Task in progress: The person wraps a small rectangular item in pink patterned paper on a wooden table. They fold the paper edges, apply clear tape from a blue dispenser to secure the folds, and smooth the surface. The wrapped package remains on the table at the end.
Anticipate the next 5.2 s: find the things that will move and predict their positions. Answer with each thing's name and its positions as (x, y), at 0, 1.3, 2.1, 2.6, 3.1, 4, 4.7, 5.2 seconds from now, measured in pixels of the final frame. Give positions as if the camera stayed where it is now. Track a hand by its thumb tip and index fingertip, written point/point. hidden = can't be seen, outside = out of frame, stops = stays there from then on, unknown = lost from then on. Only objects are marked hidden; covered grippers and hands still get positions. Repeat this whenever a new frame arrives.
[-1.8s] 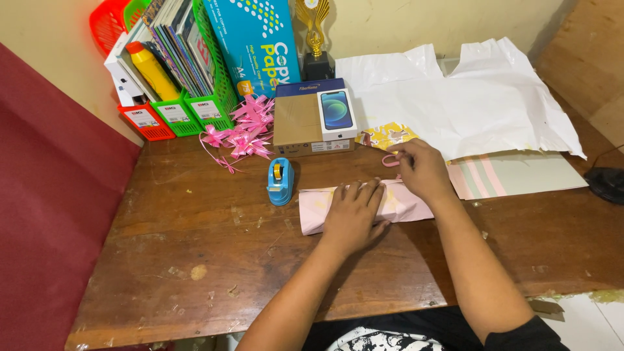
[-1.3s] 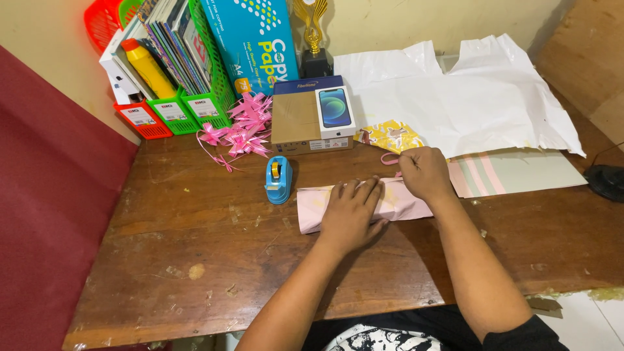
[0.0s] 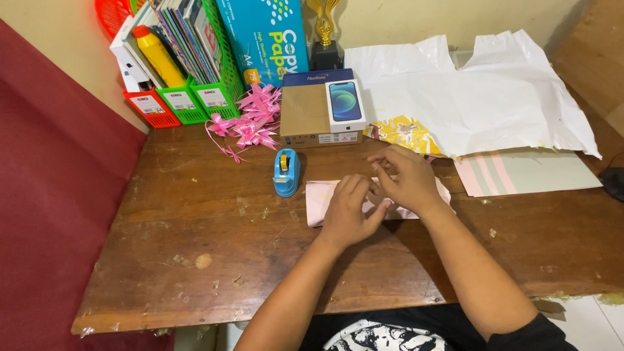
left hand: (387, 203)/(376, 190) (350, 179)/(349, 171) (351, 182)/(348, 177) (358, 184)/(361, 179) (352, 185)/(353, 171) (341, 178)/(330, 180) (306, 170)/(303, 162) (262, 186)/(258, 177)
right hand: (373, 166)/(372, 160) (358, 181)/(359, 172) (363, 182)/(357, 173) (364, 180)/(365, 173) (373, 177)/(360, 171) (355, 183)/(367, 178) (348, 189)/(352, 176) (294, 197)/(291, 175)

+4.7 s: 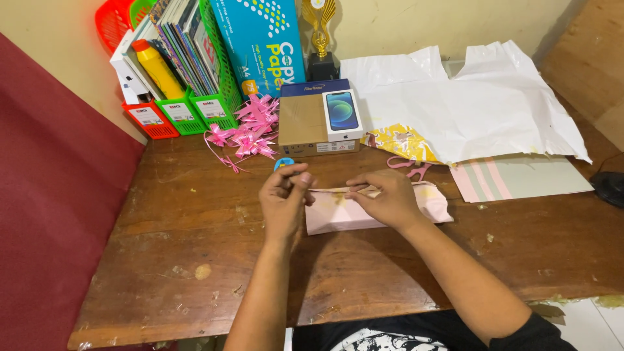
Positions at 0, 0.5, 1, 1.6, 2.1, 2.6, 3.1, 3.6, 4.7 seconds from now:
left hand: (306, 177)/(303, 169) (263, 193)/(259, 184) (279, 184)/(272, 188) (280, 181)/(281, 191) (274, 187)/(272, 196) (276, 203)/(276, 213) (279, 205)/(277, 215) (280, 211)/(278, 217) (335, 240)/(309, 194)
right hand: (348, 195)/(351, 182) (295, 204)/(291, 182) (286, 195)/(289, 189) (287, 194)/(289, 191) (286, 192)/(287, 189) (280, 197)/(285, 191) (277, 200)/(288, 192) (283, 204)/(289, 192) (363, 202)/(367, 174)

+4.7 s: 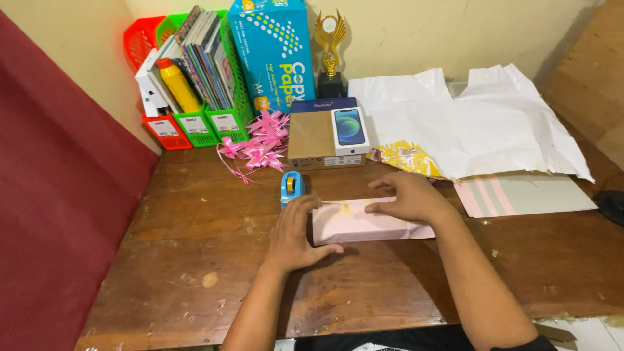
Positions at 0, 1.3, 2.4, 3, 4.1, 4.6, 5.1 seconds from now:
package wrapped in pink patterned paper: (369, 220) (376, 210) (378, 223) (379, 224) (379, 224) (376, 224) (373, 218)
left hand: (341, 249)/(317, 204) (370, 191)/(367, 193) (383, 202)/(379, 207) (393, 204)/(382, 210) (393, 205)/(382, 208) (392, 205)/(387, 201) (384, 202)/(370, 204)
right hand: (368, 213)/(372, 187) (385, 215)/(380, 193) (391, 203)/(388, 204) (394, 197)/(395, 203) (405, 212)/(391, 206) (389, 252)/(399, 216) (389, 241)/(385, 201)

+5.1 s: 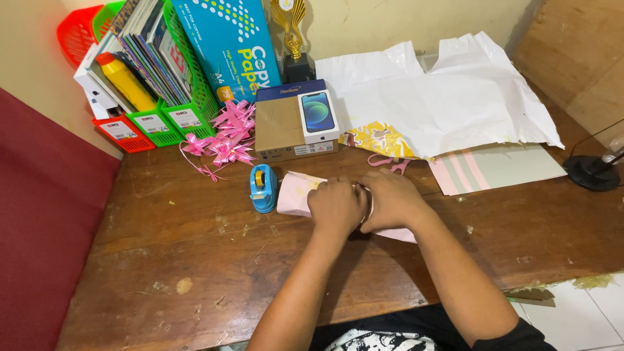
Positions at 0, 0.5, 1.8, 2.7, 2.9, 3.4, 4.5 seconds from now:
left hand: (359, 188)/(345, 191) (346, 184)/(338, 182) (353, 182)/(348, 187) (348, 182)/(344, 183) (352, 192)/(354, 174) (354, 191)/(353, 182) (352, 191)/(355, 190)
right hand: (366, 229)/(359, 187) (367, 226)/(357, 186) (362, 203)/(361, 178) (359, 188)/(365, 182) (360, 190)/(365, 183) (361, 210)/(366, 176) (363, 218)/(365, 178)

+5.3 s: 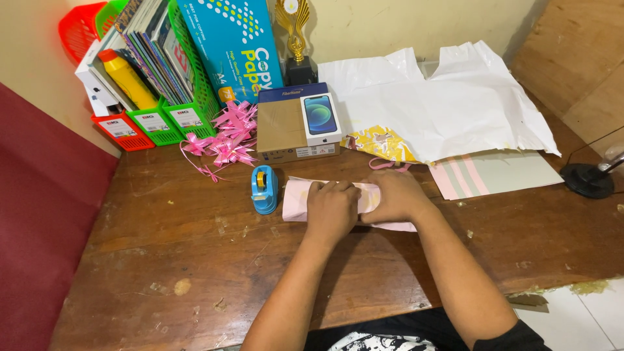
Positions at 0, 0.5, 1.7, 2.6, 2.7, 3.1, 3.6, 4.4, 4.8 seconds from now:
left hand: (353, 196)/(358, 195) (353, 199)/(357, 197) (344, 200)/(344, 183) (374, 226)/(365, 186) (377, 228)/(370, 184) (371, 219)/(371, 185) (321, 193)/(322, 180) (312, 190)/(314, 182) (314, 190)/(318, 184)
right hand: (366, 220)/(368, 185) (367, 221)/(367, 186) (367, 218)/(363, 193) (384, 187)/(378, 172) (385, 186)/(382, 179) (376, 189)/(376, 182) (351, 227)/(349, 189) (350, 221)/(344, 186) (334, 225)/(329, 185)

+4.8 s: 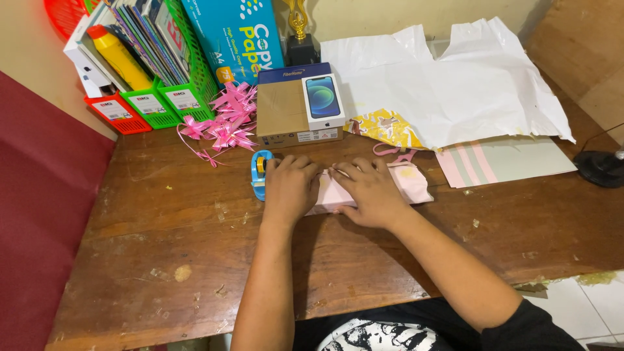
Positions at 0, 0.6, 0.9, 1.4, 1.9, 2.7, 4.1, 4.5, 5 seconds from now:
left hand: (317, 174)/(320, 168) (316, 177)/(320, 176) (320, 186)/(317, 182) (325, 189)/(319, 186) (325, 183)/(318, 187) (327, 179)/(319, 179) (325, 177)/(316, 182) (320, 180)/(318, 178) (327, 182)/(317, 187)
right hand: (337, 211)/(332, 170) (335, 209)/(333, 170) (341, 208)/(329, 171) (343, 209)/(329, 173) (342, 209)/(329, 174) (341, 210)/(330, 175) (341, 211)/(333, 183) (346, 210)/(339, 180) (349, 207)/(345, 177)

